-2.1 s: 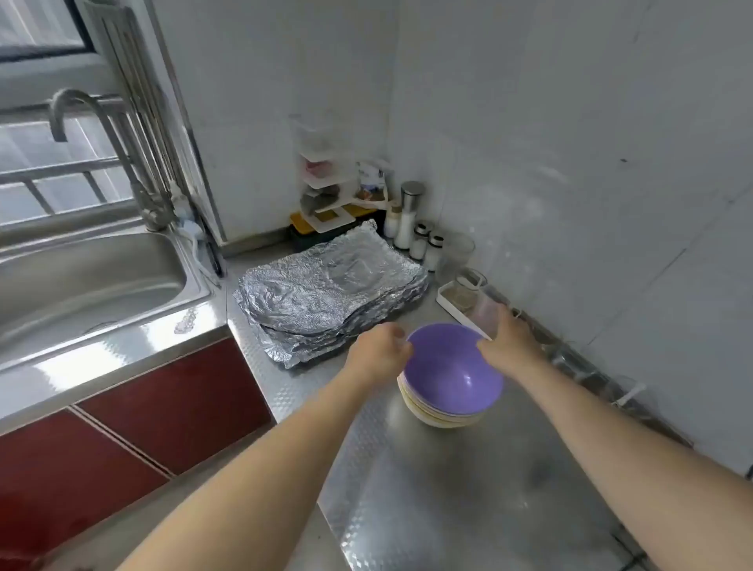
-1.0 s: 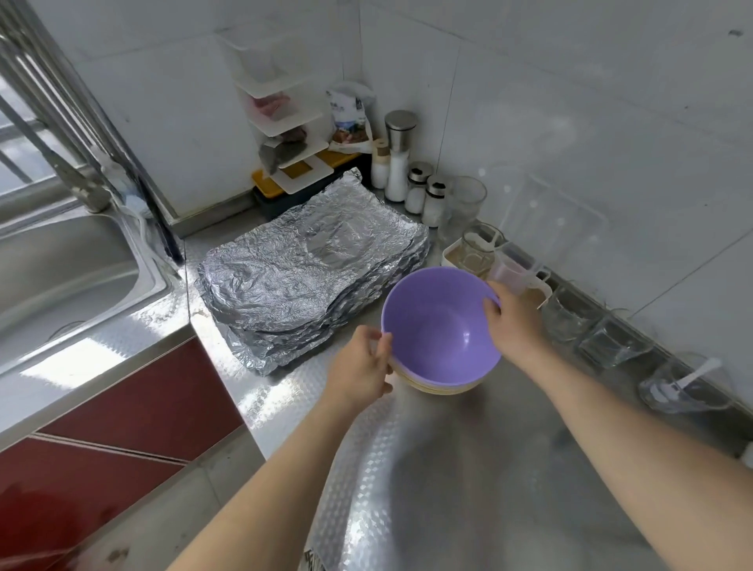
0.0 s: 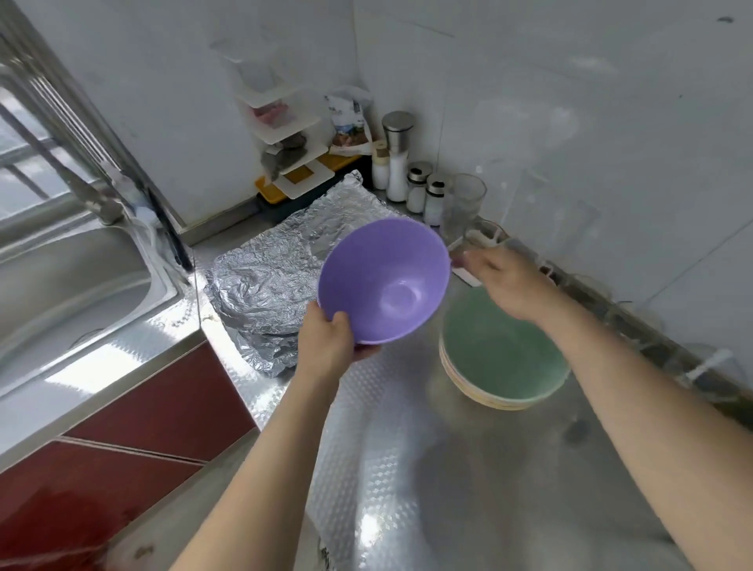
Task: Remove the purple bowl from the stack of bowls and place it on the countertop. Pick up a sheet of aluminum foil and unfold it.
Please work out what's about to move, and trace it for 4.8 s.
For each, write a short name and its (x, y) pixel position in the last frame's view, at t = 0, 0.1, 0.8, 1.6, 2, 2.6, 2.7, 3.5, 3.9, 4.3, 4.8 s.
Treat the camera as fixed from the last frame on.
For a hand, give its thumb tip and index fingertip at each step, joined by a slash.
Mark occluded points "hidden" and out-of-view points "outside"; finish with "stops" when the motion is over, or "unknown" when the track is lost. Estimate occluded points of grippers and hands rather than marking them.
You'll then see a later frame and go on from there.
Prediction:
purple bowl: (384, 280) (370, 304) (463, 369) (501, 360) stops
stack of bowls with green top bowl: (504, 348) (504, 348) (603, 404) hidden hidden hidden hidden hidden hidden hidden hidden
stack of aluminum foil sheets: (285, 273) (285, 273) (285, 273) (300, 261) (312, 274) (309, 290) (304, 288) (251, 287) (248, 294) (252, 274) (279, 324)
left hand: (337, 321)/(342, 304) (327, 339)/(326, 324) (419, 395)/(409, 385) (251, 283)/(252, 266) (270, 239)/(261, 226) (263, 288)/(250, 281) (258, 305)/(251, 298) (211, 296)/(209, 303) (205, 301)/(203, 302) (207, 286)/(209, 275) (218, 325)/(209, 330)
right hand: (454, 250)/(449, 269) (426, 311)/(426, 304) (522, 349)/(525, 349) (356, 268)/(388, 287) (365, 247)/(395, 272) (379, 277)/(397, 272) (375, 273)/(398, 266) (267, 282)/(265, 248) (269, 275)/(268, 248) (289, 240)/(325, 235) (310, 266)/(327, 253)

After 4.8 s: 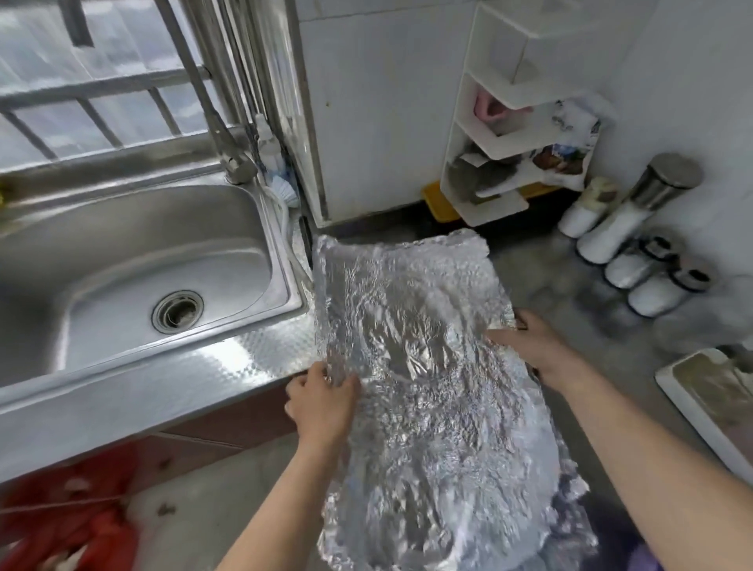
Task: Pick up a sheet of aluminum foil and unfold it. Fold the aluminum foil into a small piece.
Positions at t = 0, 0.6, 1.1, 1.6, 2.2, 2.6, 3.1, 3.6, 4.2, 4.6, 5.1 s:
stack of aluminum foil sheets: (429, 400) (433, 414) (481, 158) (404, 304) (394, 351) (399, 437) stops
single aluminum foil sheet: hidden hidden hidden hidden hidden (383, 332) (381, 326) (378, 317) (374, 316) (380, 316) (380, 316)
left hand: (351, 373)/(333, 369) (357, 369)/(332, 367) (388, 242)/(336, 202) (343, 284)/(324, 275) (334, 336)/(310, 294) (432, 480)/(443, 425) (375, 453)/(395, 415) (311, 410)/(316, 397) (299, 393)/(298, 388) (317, 431)/(321, 409) (290, 417)/(316, 391)
right hand: (480, 329)/(495, 311) (478, 339)/(501, 312) (556, 224)/(576, 194) (474, 246)/(507, 212) (488, 360)/(503, 310) (526, 414)/(460, 394) (507, 390)/(504, 391) (486, 378)/(479, 366) (490, 336)/(485, 334) (483, 385)/(473, 362) (475, 390)/(477, 363)

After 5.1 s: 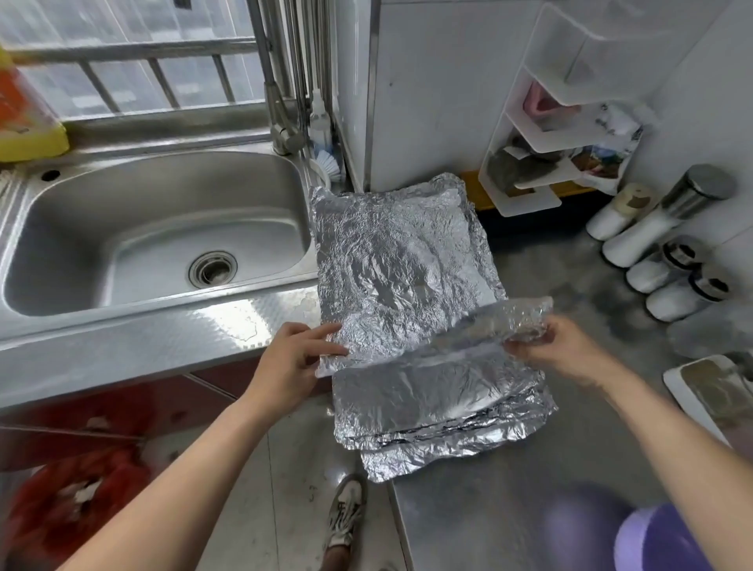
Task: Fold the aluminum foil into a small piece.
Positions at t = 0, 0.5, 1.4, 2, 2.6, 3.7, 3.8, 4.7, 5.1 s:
stack of aluminum foil sheets: (429, 400) (429, 400) (429, 400) (429, 400) (429, 400) (429, 400) (429, 400) (431, 334) (473, 259)
single aluminum foil sheet: (412, 288) (406, 279) (403, 298) (403, 294) (401, 296) (404, 308) (400, 304) (410, 311) (407, 295)
left hand: (322, 367)/(349, 346) (330, 318)/(335, 321) (330, 334)/(325, 358) (330, 328)/(330, 332) (422, 336)/(418, 296) (390, 354)/(362, 292) (370, 358)/(336, 292) (352, 363)/(349, 358) (413, 366)/(400, 395)
right hand: (497, 358)/(499, 338) (470, 323)/(476, 315) (483, 318)/(495, 330) (488, 301)/(502, 314) (472, 308)/(489, 319) (488, 321)/(471, 315) (488, 322)/(470, 316) (495, 357)/(525, 331) (542, 261)/(529, 262)

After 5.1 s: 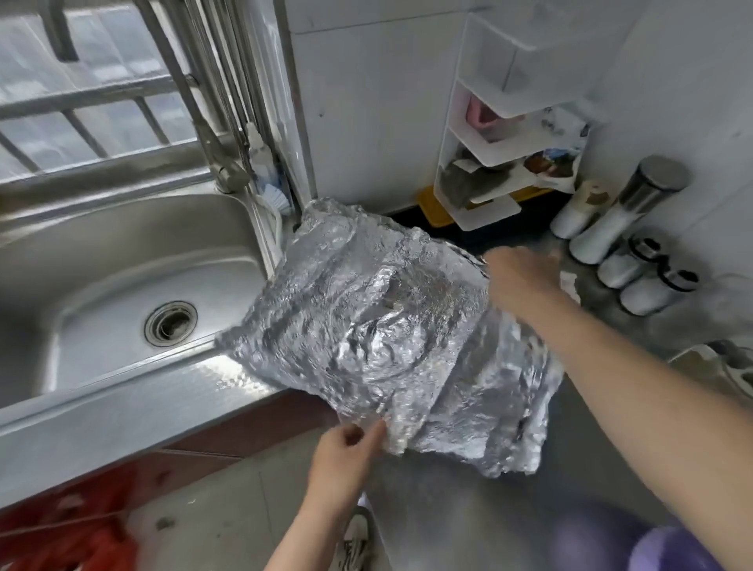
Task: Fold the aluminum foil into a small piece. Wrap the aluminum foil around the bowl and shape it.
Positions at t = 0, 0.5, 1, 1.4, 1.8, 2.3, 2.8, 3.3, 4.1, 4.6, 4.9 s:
purple bowl: (668, 552) (668, 552) (668, 552) (668, 552) (668, 552) (668, 552) (668, 552) outside outside hidden hidden
stack of aluminum foil sheets: (412, 347) (446, 360) stops
single aluminum foil sheet: (376, 330) (396, 325) (438, 305) (513, 472) outside hidden outside outside outside outside outside
left hand: (389, 415)/(380, 449) (464, 441)/(434, 397) (427, 369)/(441, 351) (460, 423)/(488, 384) unknown
right hand: (510, 276)/(497, 279) (466, 345)/(493, 325) (514, 305)/(549, 249) (579, 455)/(538, 407) outside unknown

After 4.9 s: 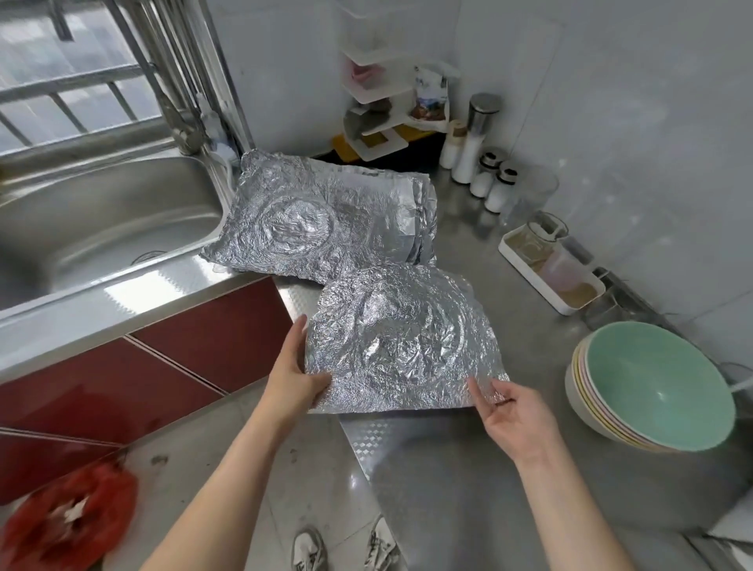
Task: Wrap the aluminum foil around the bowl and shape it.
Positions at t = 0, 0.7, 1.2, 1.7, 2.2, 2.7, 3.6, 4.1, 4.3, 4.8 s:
single aluminum foil sheet: (402, 339) (400, 343) (402, 348) (411, 350) (407, 349) (401, 342) (408, 333) (389, 337) (387, 342) (388, 331)
left hand: (326, 377)/(307, 314) (324, 338)/(315, 302) (436, 372)/(425, 319) (436, 391)/(434, 346) (431, 391)/(433, 355) (399, 397)/(403, 381) (403, 377)/(404, 375) (367, 374)/(369, 381) (360, 392)/(370, 370) (381, 390)/(388, 392)
right hand: (483, 380)/(481, 371) (459, 332)/(473, 329) (463, 341)/(467, 325) (472, 316)/(476, 301) (480, 316)/(489, 294) (477, 314)/(486, 296) (430, 375)/(430, 380) (392, 388)/(390, 386) (403, 380)/(400, 370) (406, 388)/(407, 387)

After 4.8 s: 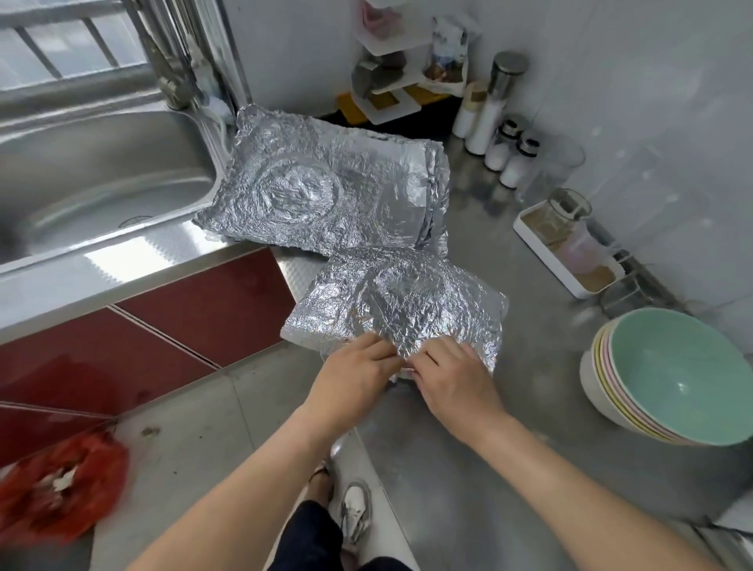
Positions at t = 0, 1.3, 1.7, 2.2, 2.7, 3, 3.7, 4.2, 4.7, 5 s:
single aluminum foil sheet: (400, 310) (420, 308) (418, 310) (422, 311) (418, 303) (417, 300) (422, 312) (429, 310) stops
left hand: (391, 373)/(398, 375) (373, 354)/(386, 359) (387, 363)/(391, 358) (391, 367)/(391, 363) (379, 360)/(387, 355) (371, 366)/(391, 365) (372, 364)/(381, 359) (371, 362)/(378, 363) (379, 374)/(390, 367) (384, 364)/(389, 362)
right hand: (416, 371)/(419, 370) (390, 361)/(394, 364) (397, 373)/(398, 365) (405, 368)/(403, 370) (407, 368)/(408, 362) (400, 370)/(401, 367) (393, 369)/(389, 364) (390, 377)/(392, 376) (401, 368)/(396, 364) (396, 374)/(398, 366)

